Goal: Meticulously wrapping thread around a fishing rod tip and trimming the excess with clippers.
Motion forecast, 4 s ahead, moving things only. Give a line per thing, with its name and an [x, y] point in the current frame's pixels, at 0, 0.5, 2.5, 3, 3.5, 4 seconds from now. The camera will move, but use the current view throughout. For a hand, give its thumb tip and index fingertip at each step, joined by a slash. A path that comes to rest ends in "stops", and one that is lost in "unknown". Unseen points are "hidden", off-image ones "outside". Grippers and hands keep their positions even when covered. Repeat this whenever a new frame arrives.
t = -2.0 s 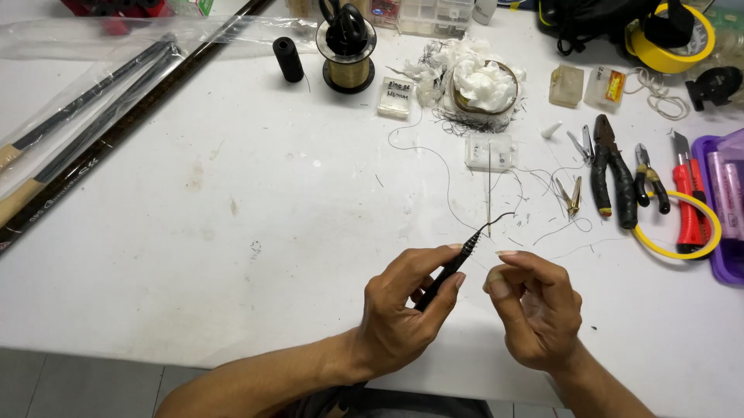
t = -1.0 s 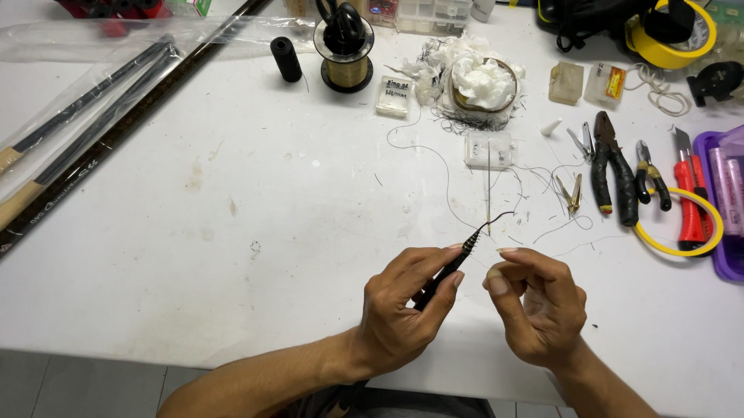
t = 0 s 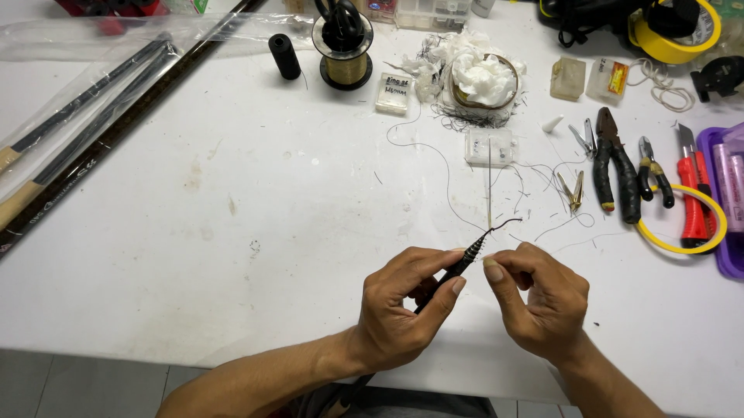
black telescopic fishing rod with wooden handle: [434, 293] [431, 292] [415, 264] stops
long thin metal needle: [489, 186] [489, 186] [489, 186] [489, 186] [502, 177] [530, 171]
fine wrapping thread: [484, 259] [461, 275] [533, 289] [524, 286] stops
left hand: [459, 280]/[460, 252] [456, 279]/[458, 250] [434, 250]/[440, 220] stops
right hand: [491, 265]/[493, 266] [464, 281]/[466, 286] outside [505, 191]/[514, 191] [503, 183]/[507, 189] [529, 171]/[534, 173]

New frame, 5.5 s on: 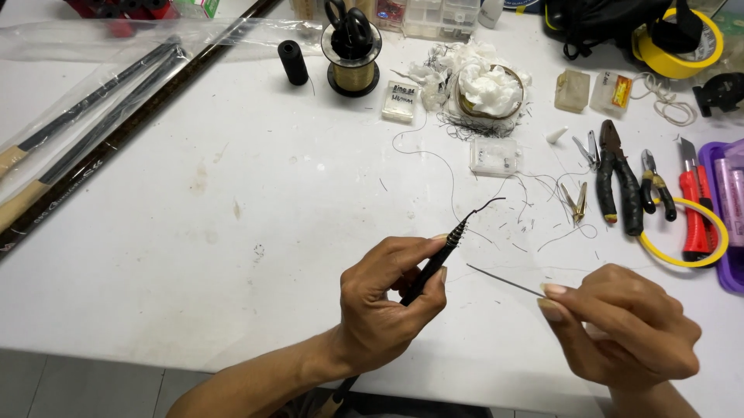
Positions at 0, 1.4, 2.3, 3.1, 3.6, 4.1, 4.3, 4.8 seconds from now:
black telescopic fishing rod with wooden handle: [414, 291] [415, 294] [419, 289] [422, 292] [423, 291] [449, 269] [454, 274] [291, 283]
long thin metal needle: [529, 290] [521, 280] [503, 188] [501, 195] stops
gold metal nail clippers: [575, 204] [575, 204] [575, 204] [575, 204] [573, 211] [594, 198] [623, 184] [628, 194]
fine wrapping thread: [546, 267] [536, 267] [498, 269] [530, 266] [530, 266] [539, 269] [546, 270] [538, 276]
left hand: [441, 270]/[441, 242] [444, 274]/[445, 244] [446, 274]/[454, 244] [448, 273]/[451, 243] [452, 276]/[446, 237] [464, 279]/[454, 234] [469, 283]/[464, 241] [435, 259]/[444, 220]
right hand: [547, 295]/[561, 290] [538, 283]/[553, 281] [499, 192]/[510, 208] [571, 184]/[590, 200] [566, 193]/[585, 194] [592, 183]/[590, 193] [618, 168]/[620, 195] [622, 183]/[638, 153]

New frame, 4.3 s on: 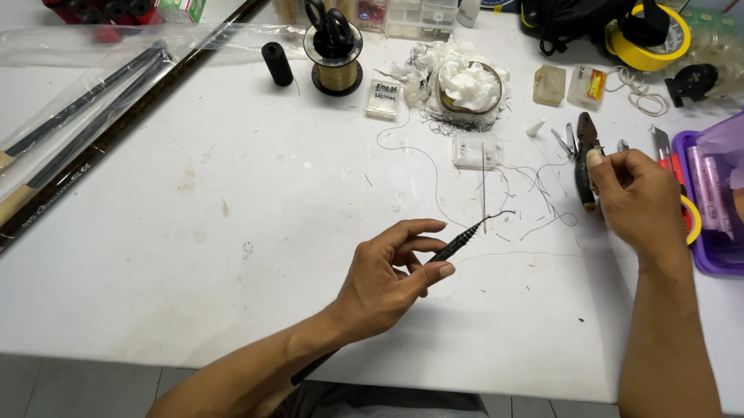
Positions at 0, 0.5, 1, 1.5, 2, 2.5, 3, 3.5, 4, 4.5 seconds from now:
black telescopic fishing rod with wooden handle: [437, 260] [278, 273] [288, 225] [291, 220] [289, 220] [293, 218] [294, 218] [293, 219] [296, 220] [296, 233]
gold metal nail clippers: [594, 168] [592, 173] [517, 225] [508, 225] [503, 225] [504, 230] [506, 233] [505, 236] [540, 194] [553, 196]
fine wrapping thread: [523, 252] [516, 258] [488, 255] [485, 249] [475, 250] [476, 250] [474, 250] [473, 251] [499, 245] [505, 245]
left hand: [451, 267]/[446, 229] [418, 246]/[425, 208] [437, 236]/[454, 215] [437, 234]/[454, 220] [436, 233]/[448, 225] [437, 236]/[456, 218] [437, 237]/[456, 218] [437, 238]/[454, 216] [438, 239]/[454, 216] [438, 223]/[440, 212]
right hand: [594, 156]/[597, 182] [595, 168]/[609, 139] [528, 251]/[551, 216] [519, 254]/[548, 220] [511, 254]/[536, 217] [513, 259]/[537, 224] [514, 261]/[536, 232] [510, 263]/[535, 233] [542, 216]/[577, 189] [545, 176]/[561, 190]

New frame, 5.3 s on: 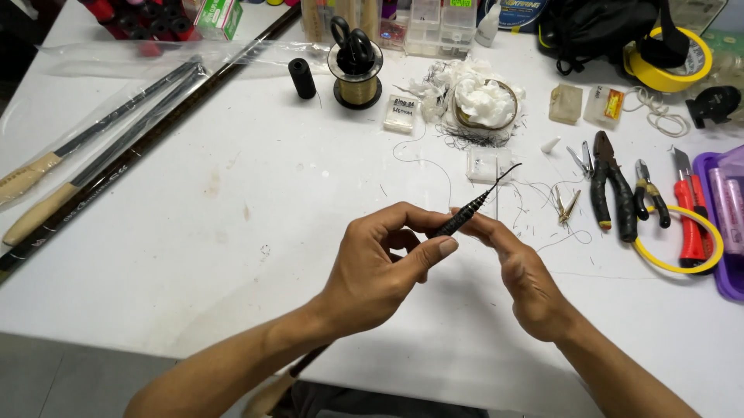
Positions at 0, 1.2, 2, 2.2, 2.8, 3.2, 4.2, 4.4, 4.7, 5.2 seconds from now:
black telescopic fishing rod with wooden handle: [442, 233] [434, 260] [423, 261] [423, 257] [416, 257] [427, 257] [435, 261] [434, 259] [428, 266] [428, 261]
fine wrapping thread: [575, 274] [485, 267] stops
left hand: [452, 244]/[450, 230] [439, 271]/[444, 241] [441, 273]/[426, 256] [435, 267]/[426, 257] [436, 265]/[419, 248] [432, 266]/[438, 258] [434, 269]/[438, 263] [429, 261]/[451, 259] [440, 278]/[438, 252] [435, 272]/[436, 251]
right hand: [515, 259]/[454, 217] [510, 280]/[506, 276] [517, 271]/[513, 270] [519, 269]/[516, 267] [523, 278]/[521, 278] [520, 273]/[517, 272] [513, 275]/[509, 276] stops

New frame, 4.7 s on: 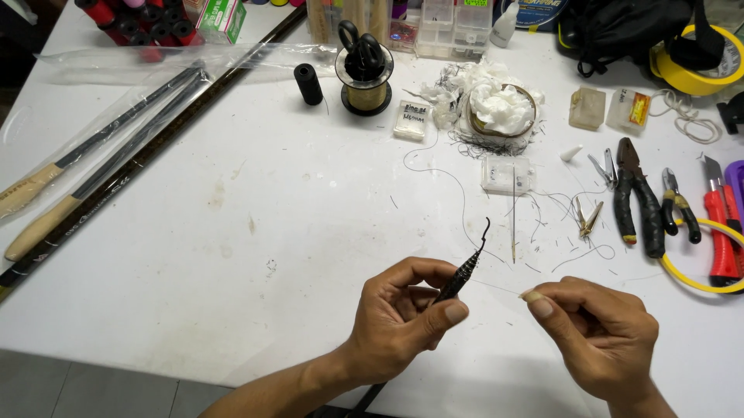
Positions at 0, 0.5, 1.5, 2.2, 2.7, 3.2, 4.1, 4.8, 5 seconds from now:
black telescopic fishing rod with wooden handle: [445, 294] [445, 288] [451, 281] [451, 284] [453, 293] [466, 291] [449, 310] stops
fine wrapping thread: [511, 291] [511, 291] [511, 291] [507, 294] [506, 296] [504, 300] [498, 308] stops
left hand: [460, 309]/[456, 278] [453, 302]/[453, 277] [447, 291]/[455, 279] [453, 295]/[449, 291] [465, 305]/[460, 287] [460, 298]/[483, 290] [481, 320]/[476, 301] [479, 317]/[481, 315] [481, 316]/[481, 309]
right hand: [537, 301]/[532, 303] [538, 299]/[532, 301] [538, 299]/[531, 303] [533, 302]/[527, 304] [529, 306]/[524, 310] [526, 308]/[522, 312] [515, 315]/[511, 321] stops

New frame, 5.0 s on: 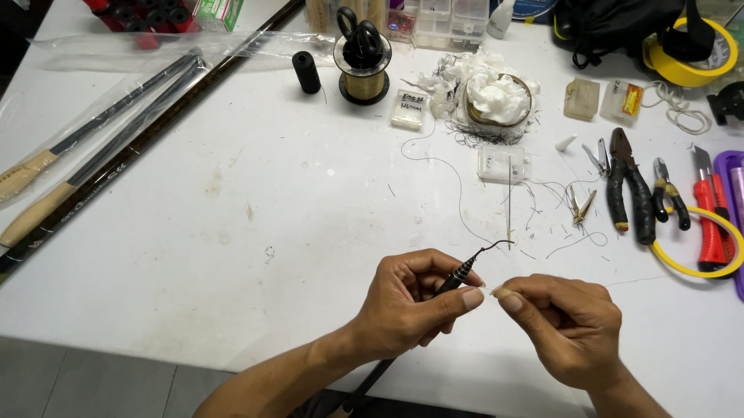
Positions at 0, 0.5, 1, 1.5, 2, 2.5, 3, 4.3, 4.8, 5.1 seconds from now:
black telescopic fishing rod with wooden handle: [446, 288] [441, 280] [435, 273] stops
long thin metal needle: [509, 202] [509, 202] [509, 202] [519, 196] [537, 188] [538, 186] [557, 195] [499, 293] stops
fine wrapping thread: [489, 291] [487, 289] [520, 291] [515, 287] [518, 289] [520, 288] [518, 286] [547, 282] stops
left hand: [478, 294]/[478, 289] [473, 281]/[470, 286] [463, 276]/[460, 284] [460, 274]/[457, 282] stops
right hand: [508, 296]/[502, 300] [503, 292]/[499, 301] [523, 204]/[530, 207] [514, 201]/[526, 218] [541, 189]/[545, 194] [538, 184]/[543, 189] [559, 197]/[563, 198] [519, 296]/[528, 294] [522, 296]/[532, 293] [525, 296]/[535, 295]

